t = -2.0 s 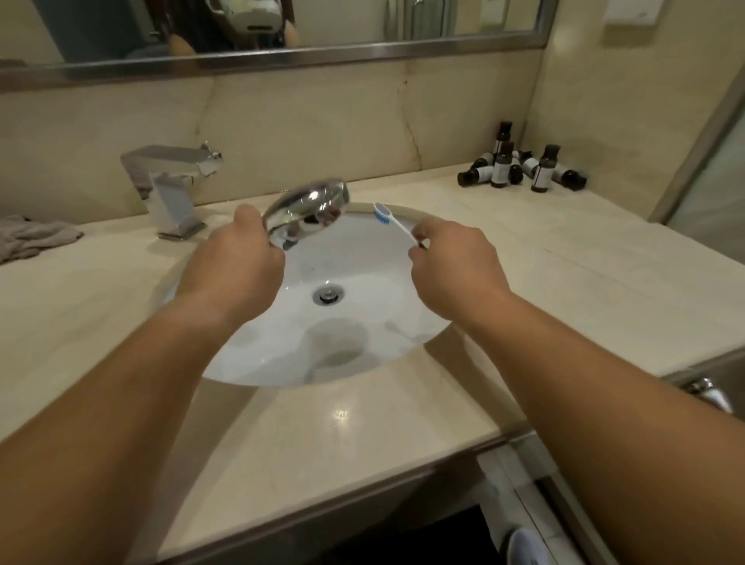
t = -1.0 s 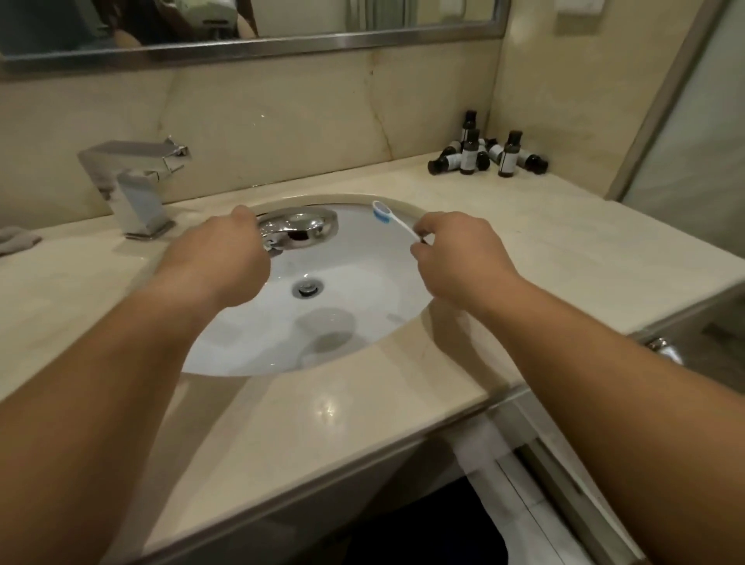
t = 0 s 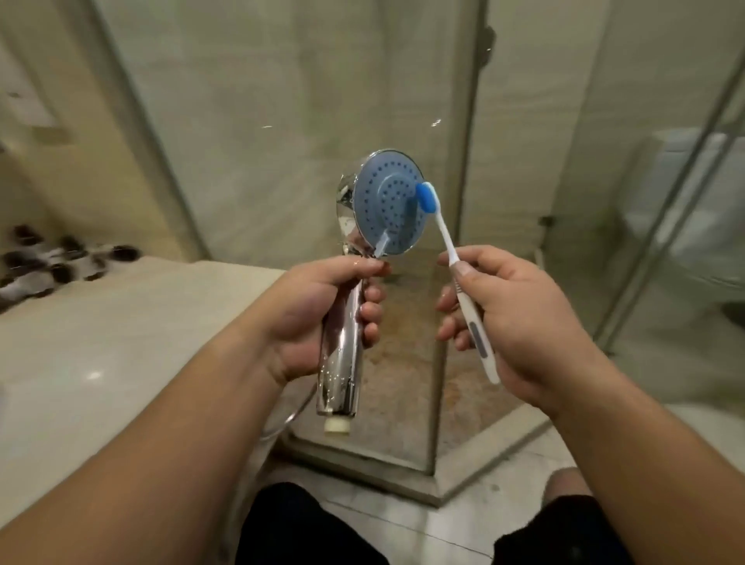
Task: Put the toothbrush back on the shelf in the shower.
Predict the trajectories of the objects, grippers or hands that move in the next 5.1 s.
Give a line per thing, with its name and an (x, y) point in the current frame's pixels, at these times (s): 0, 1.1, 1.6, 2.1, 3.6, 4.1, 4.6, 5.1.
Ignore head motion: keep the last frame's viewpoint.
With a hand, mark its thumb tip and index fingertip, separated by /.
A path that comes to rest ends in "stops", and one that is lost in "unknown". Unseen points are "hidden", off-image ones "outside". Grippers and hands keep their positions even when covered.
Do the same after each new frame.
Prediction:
white toothbrush with blue bristles: (459, 277) outside outside outside (524, 90) (460, 45) outside outside
chrome handheld shower head: (359, 262) (575, 152) (599, 152) (555, 95) (425, 51) (414, 57) (404, 39) (395, 47)
left hand: (388, 270)/(395, 271) (588, 159)/(589, 161) (613, 164)/(615, 158) (567, 102)/(565, 95) (430, 57)/(430, 48) (419, 60)/(418, 56) (409, 43)/(408, 39) (401, 49)/(397, 51)
right hand: (455, 263)/(435, 264) outside outside outside (530, 100)/(530, 93) (467, 55)/(465, 48) outside outside

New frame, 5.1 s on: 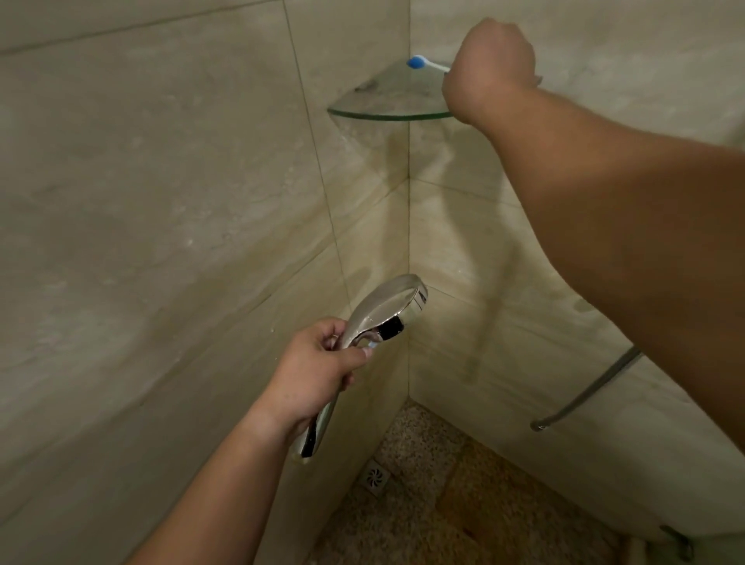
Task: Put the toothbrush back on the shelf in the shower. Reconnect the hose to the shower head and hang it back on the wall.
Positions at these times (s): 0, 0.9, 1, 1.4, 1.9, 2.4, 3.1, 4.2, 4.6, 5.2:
white toothbrush with blue bristles: (438, 66) (464, 88) stops
chrome handheld shower head: (354, 338) (361, 326) (370, 324) (402, 342) (431, 382) (384, 429) (355, 401) (327, 316) (314, 308) (319, 305)
flexible metal shower hose: (596, 387) (596, 387) (596, 387) (596, 387) (656, 247) (697, 282) outside outside outside outside
left hand: (366, 352)/(358, 348) (372, 336)/(376, 327) (382, 338)/(386, 329) (415, 352)/(417, 347) (443, 381)/(434, 389) (399, 429)/(387, 443) (373, 405)/(358, 413) (338, 286)/(350, 294) (329, 281)/(343, 288) (334, 277)/(350, 286)
right hand: (476, 80)/(474, 84) (526, 64)/(526, 49) (546, 66)/(547, 50) (585, 179)/(584, 169) (562, 428)/(560, 430) (602, 462)/(619, 453) (537, 445)/(537, 450) (537, 368)/(518, 328) (526, 375)/(510, 324) (510, 404)/(501, 365)

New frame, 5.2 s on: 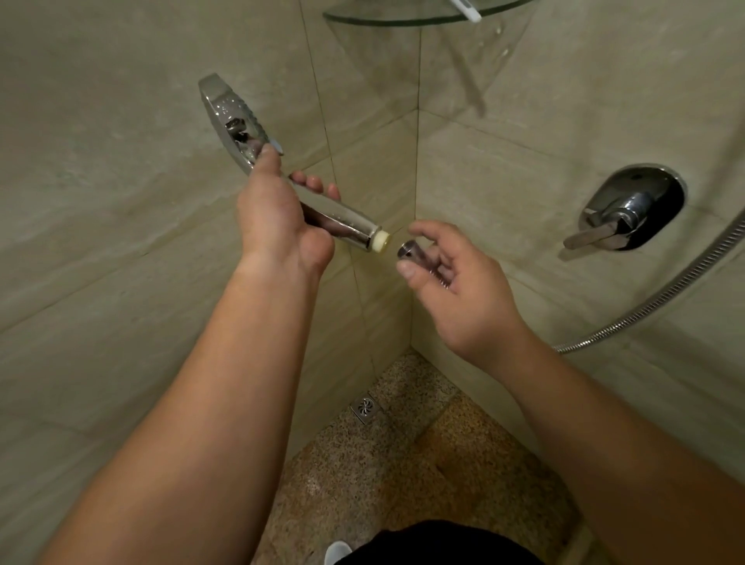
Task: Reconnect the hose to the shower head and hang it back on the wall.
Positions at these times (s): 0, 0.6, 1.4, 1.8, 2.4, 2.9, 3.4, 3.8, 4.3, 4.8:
chrome handheld shower head: (268, 169) (284, 176) (291, 176) (295, 167) (298, 160) (298, 159) (300, 161) stops
flexible metal shower hose: (663, 295) (681, 278) (683, 247) (684, 248) (690, 203) (690, 235) (697, 205) (698, 234) (706, 221) (700, 207)
left hand: (281, 146)/(297, 159) (297, 152)/(308, 170) (306, 154)/(316, 173) (309, 147)/(319, 165) (315, 145)/(321, 159) (315, 144)/(319, 161) (315, 148)/(320, 166) (313, 150)/(319, 168) (318, 148)/(323, 166) (318, 148)/(324, 165)
right hand: (402, 264)/(402, 233) (412, 274)/(416, 254) (407, 268)/(409, 251) (408, 265)/(411, 244) (411, 255)/(424, 257) (423, 256)/(414, 255) (427, 256)/(416, 285) (424, 265)/(415, 288) (426, 268)/(417, 290) (415, 283)/(427, 286)

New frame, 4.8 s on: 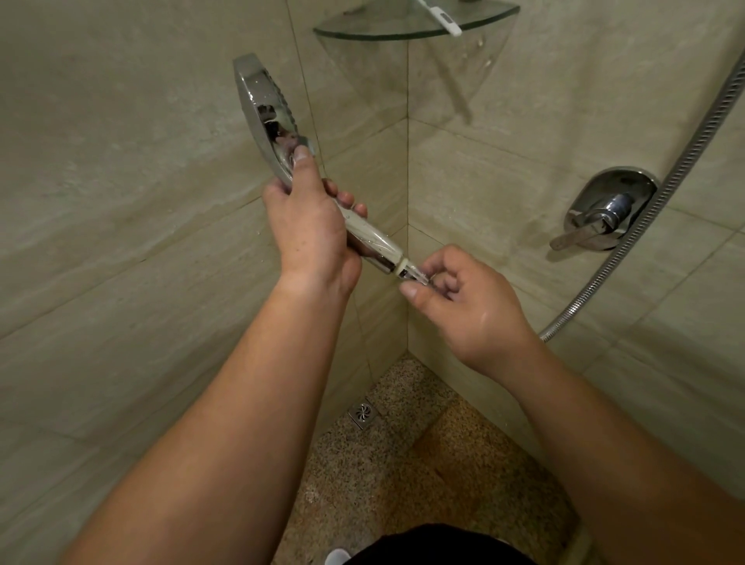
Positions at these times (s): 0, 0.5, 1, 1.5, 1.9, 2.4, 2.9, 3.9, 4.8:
chrome handheld shower head: (293, 170) (292, 171) (292, 169) (295, 169) (298, 169) (302, 169) (304, 159) (346, 180) (381, 246)
flexible metal shower hose: (655, 204) (655, 215) (646, 203) (639, 205) (633, 215) (629, 203) (625, 204) (639, 192) (664, 193)
left hand: (307, 156)/(314, 172) (309, 157)/(314, 173) (309, 156)/(314, 171) (312, 155)/(317, 171) (314, 155)/(319, 171) (317, 154)/(321, 170) (318, 147)/(325, 162) (356, 176)/(354, 181) (419, 248)/(394, 253)
right hand: (402, 282)/(413, 285) (401, 273)/(407, 271) (400, 269)/(404, 269) (402, 264)/(404, 269) (408, 258)/(408, 278) (398, 265)/(406, 266) (398, 249)/(397, 277) (440, 241)/(427, 264) (560, 238)/(559, 241)

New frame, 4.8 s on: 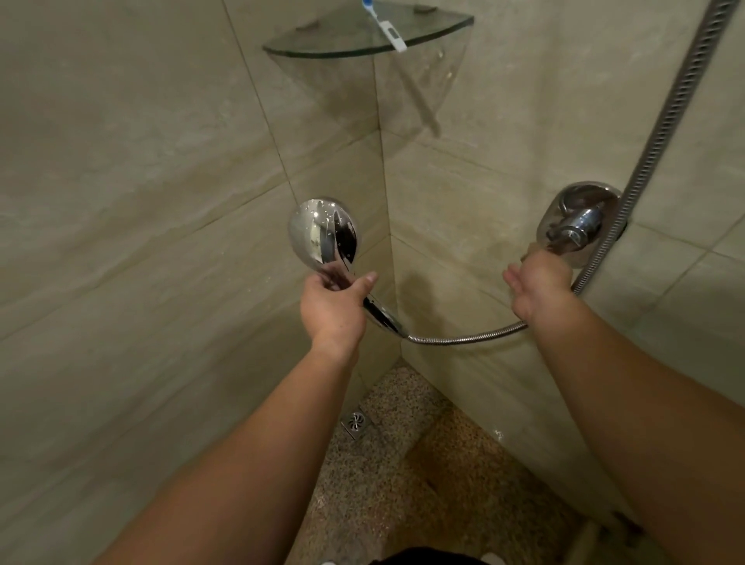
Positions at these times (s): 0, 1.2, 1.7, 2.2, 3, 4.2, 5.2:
chrome handheld shower head: (336, 268) (353, 266) (340, 271) (332, 272) (336, 276) (376, 228) (394, 204)
flexible metal shower hose: (623, 213) (664, 199) (638, 196) (633, 201) (601, 215) (573, 208) (630, 185)
left hand: (375, 270)/(352, 275) (389, 271)/(368, 276) (377, 274)/(355, 280) (368, 276)/(347, 280) (373, 277)/(353, 287) (302, 242)/(308, 231) (333, 229)/(336, 225)
right hand: (530, 255)/(531, 256) (551, 235)/(551, 246) (551, 235)/(546, 243) (540, 248)/(555, 234) (471, 281)/(476, 279) (385, 265)/(394, 258) (410, 262)/(415, 255)

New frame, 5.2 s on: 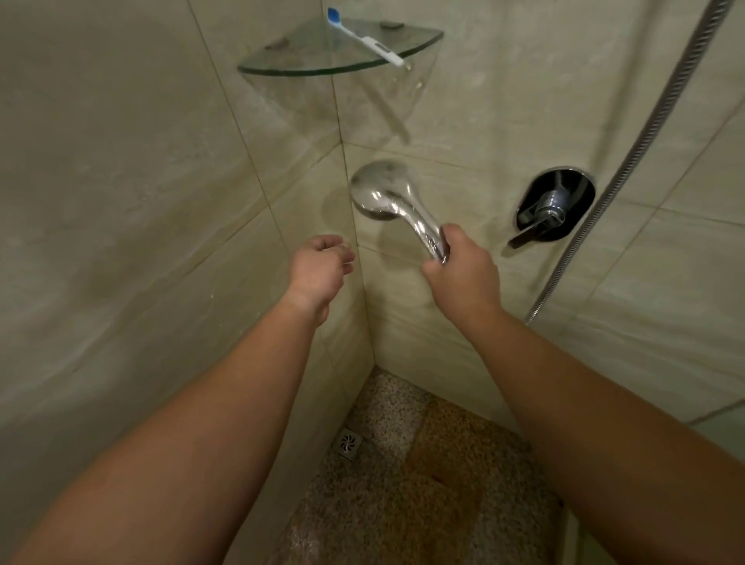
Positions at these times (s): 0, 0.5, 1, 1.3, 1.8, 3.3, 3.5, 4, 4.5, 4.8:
chrome handheld shower head: (409, 211) (436, 235) (441, 253) (456, 199) (467, 94) outside hidden hidden hidden hidden
flexible metal shower hose: (631, 163) (604, 171) (625, 172) (628, 146) (551, 13) outside outside outside outside outside
left hand: (346, 247)/(342, 243) (353, 246)/(349, 239) (364, 256)/(359, 250) (391, 229)/(385, 228) (494, 135)/(502, 126) outside unknown
right hand: (435, 263)/(439, 256) (466, 281)/(468, 270) (471, 289)/(471, 282) (472, 259)/(490, 240) (493, 170)/(493, 135) outside outside unknown

